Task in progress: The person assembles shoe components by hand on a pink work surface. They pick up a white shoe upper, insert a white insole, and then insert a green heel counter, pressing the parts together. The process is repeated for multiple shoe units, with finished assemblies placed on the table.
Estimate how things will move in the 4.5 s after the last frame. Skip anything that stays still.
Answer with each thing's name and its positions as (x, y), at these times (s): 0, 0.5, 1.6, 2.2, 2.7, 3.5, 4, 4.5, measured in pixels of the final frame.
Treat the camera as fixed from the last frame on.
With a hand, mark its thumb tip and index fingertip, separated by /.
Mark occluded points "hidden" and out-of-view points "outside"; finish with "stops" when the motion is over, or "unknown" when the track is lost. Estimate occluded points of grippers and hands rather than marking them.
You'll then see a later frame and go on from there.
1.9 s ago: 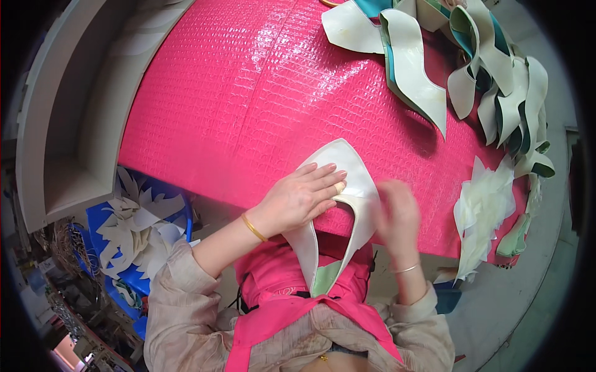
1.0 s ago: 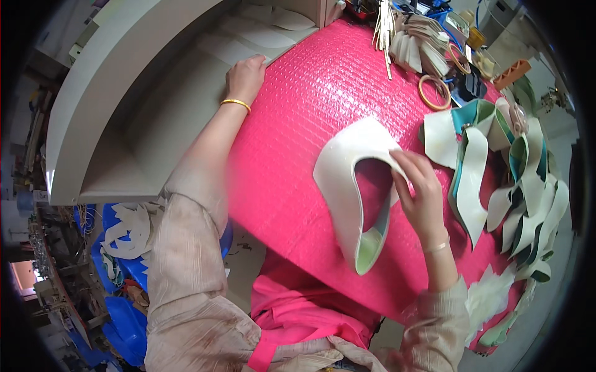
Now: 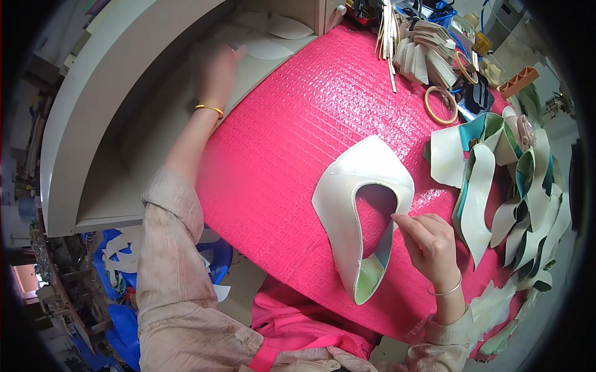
white shoe upper with green and teal lining: (346, 203) (353, 256) (438, 314) (457, 312) (416, 353) (450, 254) (443, 256) (418, 258)
white heel counter sheet: (222, 45) (315, 102) outside outside outside (457, 332) (432, 329) (406, 325)
left hand: (236, 55)/(234, 53) (306, 60)/(317, 50) (438, 333)/(450, 319) (479, 332)/(477, 307) (529, 315)/(514, 301) (406, 289)/(420, 291) (384, 307)/(393, 300) (366, 318)/(372, 304)
right hand: (404, 231)/(398, 217) (343, 68)/(294, 106) (463, 331)/(506, 300) (436, 344)/(508, 314) (447, 323)/(500, 291) (475, 304)/(488, 271) (469, 277)/(488, 262) (429, 262)/(447, 243)

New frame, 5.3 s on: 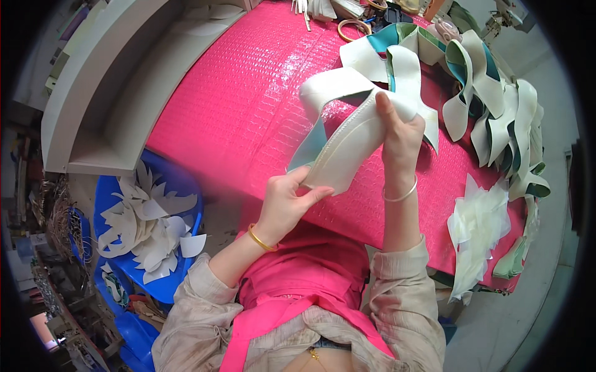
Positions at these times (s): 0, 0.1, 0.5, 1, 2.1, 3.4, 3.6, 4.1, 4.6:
white shoe upper with green and teal lining: (343, 121) (352, 121) (329, 97) (323, 111) (303, 114) (257, 117) (265, 120) (290, 88) (335, 88)
white heel counter sheet: (350, 153) (358, 154) (322, 120) (317, 126) (331, 138) hidden hidden hidden hidden
left hand: (326, 190)/(325, 175) (331, 196)/(335, 181) (294, 95)/(312, 101) (281, 91)/(307, 97) (344, 184)/(343, 172) (205, 99)/(214, 110) (178, 93)/(232, 59) (233, 30)/(300, 34) (320, 163)/(340, 148)
right hand: (382, 93)/(377, 94) (384, 77)/(375, 88) (318, 170)/(317, 138) (332, 165)/(317, 153) (367, 111)/(342, 140) (279, 57)/(285, 78) (293, 94)/(300, 113) (319, 55)/(324, 44) (387, 59)/(380, 74)

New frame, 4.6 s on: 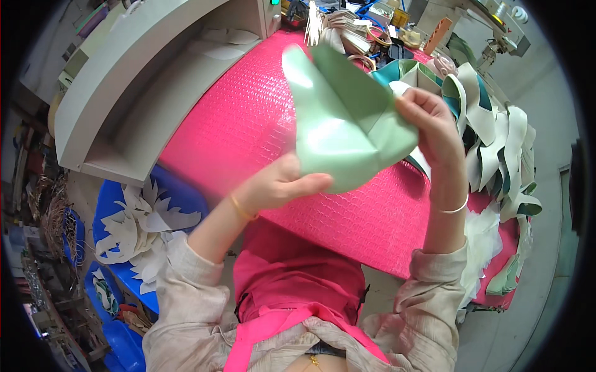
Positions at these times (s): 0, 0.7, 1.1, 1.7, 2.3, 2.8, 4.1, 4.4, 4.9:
white shoe upper with green and teal lining: (346, 126) (349, 167) (339, 175) (340, 148) (306, 171) (313, 175) (296, 161) stops
left hand: (332, 187)/(348, 176) (330, 207)/(344, 207) (306, 223)/(312, 188) (319, 210)/(288, 153) (291, 229)/(249, 191) (323, 208)/(327, 198) (316, 187)/(307, 187) (317, 188)/(307, 179) (325, 210)/(326, 190)
right hand: (390, 102)/(384, 114) (383, 125)/(382, 140) (358, 117)/(362, 132) (367, 79)/(360, 89) (350, 194)/(352, 179) (362, 197)/(359, 190) (334, 185)/(341, 172) (334, 185)/(340, 172) (336, 177)/(334, 168)

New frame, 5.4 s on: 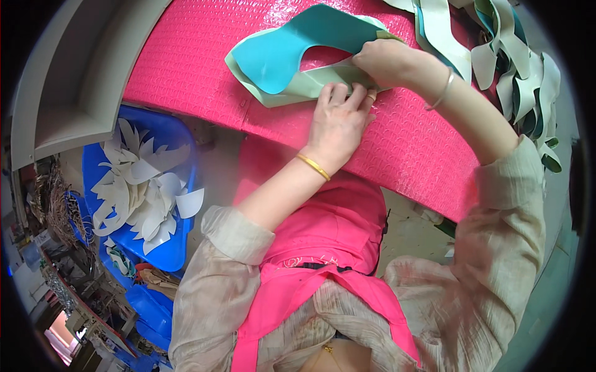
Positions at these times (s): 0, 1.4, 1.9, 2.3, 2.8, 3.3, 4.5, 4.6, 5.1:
white shoe upper with green and teal lining: (303, 58) (386, 38) (381, 41) (392, 47) (359, 57) (383, 60) (384, 65) (387, 66) (396, 66)
left hand: (367, 118)/(369, 93) (374, 98)/(377, 90) (386, 96)/(392, 85) (350, 109)/(344, 108) (336, 128)/(346, 111) (348, 123)/(355, 114) (364, 135)/(370, 111) (370, 134)/(377, 111) (387, 134)/(394, 107)
right hand: (376, 76)/(370, 69) (394, 75)/(395, 65) (397, 78)/(398, 67) (401, 94)/(394, 86) (359, 95)/(359, 82) (391, 96)/(388, 85) (385, 97)/(375, 82) (385, 98)/(376, 83) (398, 92)/(390, 79)

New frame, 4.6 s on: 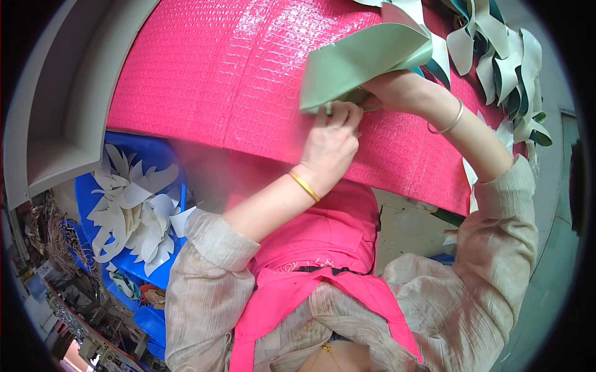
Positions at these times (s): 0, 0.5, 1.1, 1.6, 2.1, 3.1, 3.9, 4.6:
white shoe upper with green and teal lining: (361, 63) (370, 62) (379, 67) (376, 73) (349, 84) (336, 70) (249, 115) (360, 130)
left hand: (351, 134)/(355, 110) (369, 132)/(372, 104) (388, 133)/(384, 100) (316, 130)/(312, 115) (339, 156)/(348, 133) (386, 157)/(385, 140) (203, 78)/(187, 93) (345, 38)/(311, 18)
right hand: (363, 95)/(352, 82) (376, 88)/(367, 76) (387, 79)/(375, 65) (350, 135)/(345, 96) (399, 148)/(400, 148) (403, 153)/(400, 148) (273, 114)/(262, 107) (377, 74)/(375, 69)

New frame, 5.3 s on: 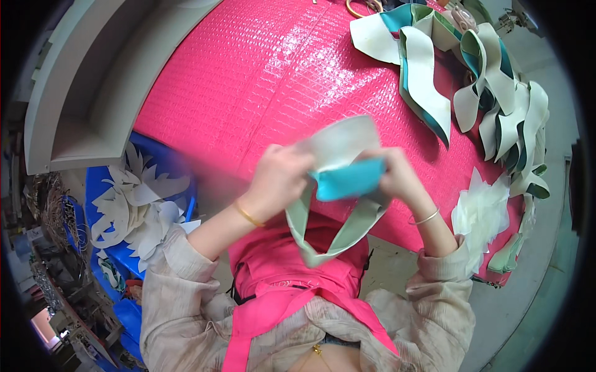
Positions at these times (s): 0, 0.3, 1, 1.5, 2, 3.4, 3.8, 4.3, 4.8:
white shoe upper with green and teal lining: (337, 181) (332, 163) (336, 177) (336, 177) (341, 176) (361, 177) (360, 175) (369, 168) (366, 173)
left hand: (299, 172)/(305, 165) (312, 188)/(302, 168) (320, 204)/(322, 179) (323, 183)/(326, 160) (326, 168)/(334, 146) (348, 179)/(353, 159) (355, 166)/(362, 153) (366, 160)/(367, 153) (404, 150)/(405, 143)
right hand: (369, 166)/(361, 159) (361, 149)/(360, 132) (328, 155)/(318, 141) (328, 137)/(321, 122) (347, 134)/(338, 115) (361, 140)/(363, 126) (366, 133)/(372, 124) (389, 167)/(400, 155) (392, 178)/(389, 164)

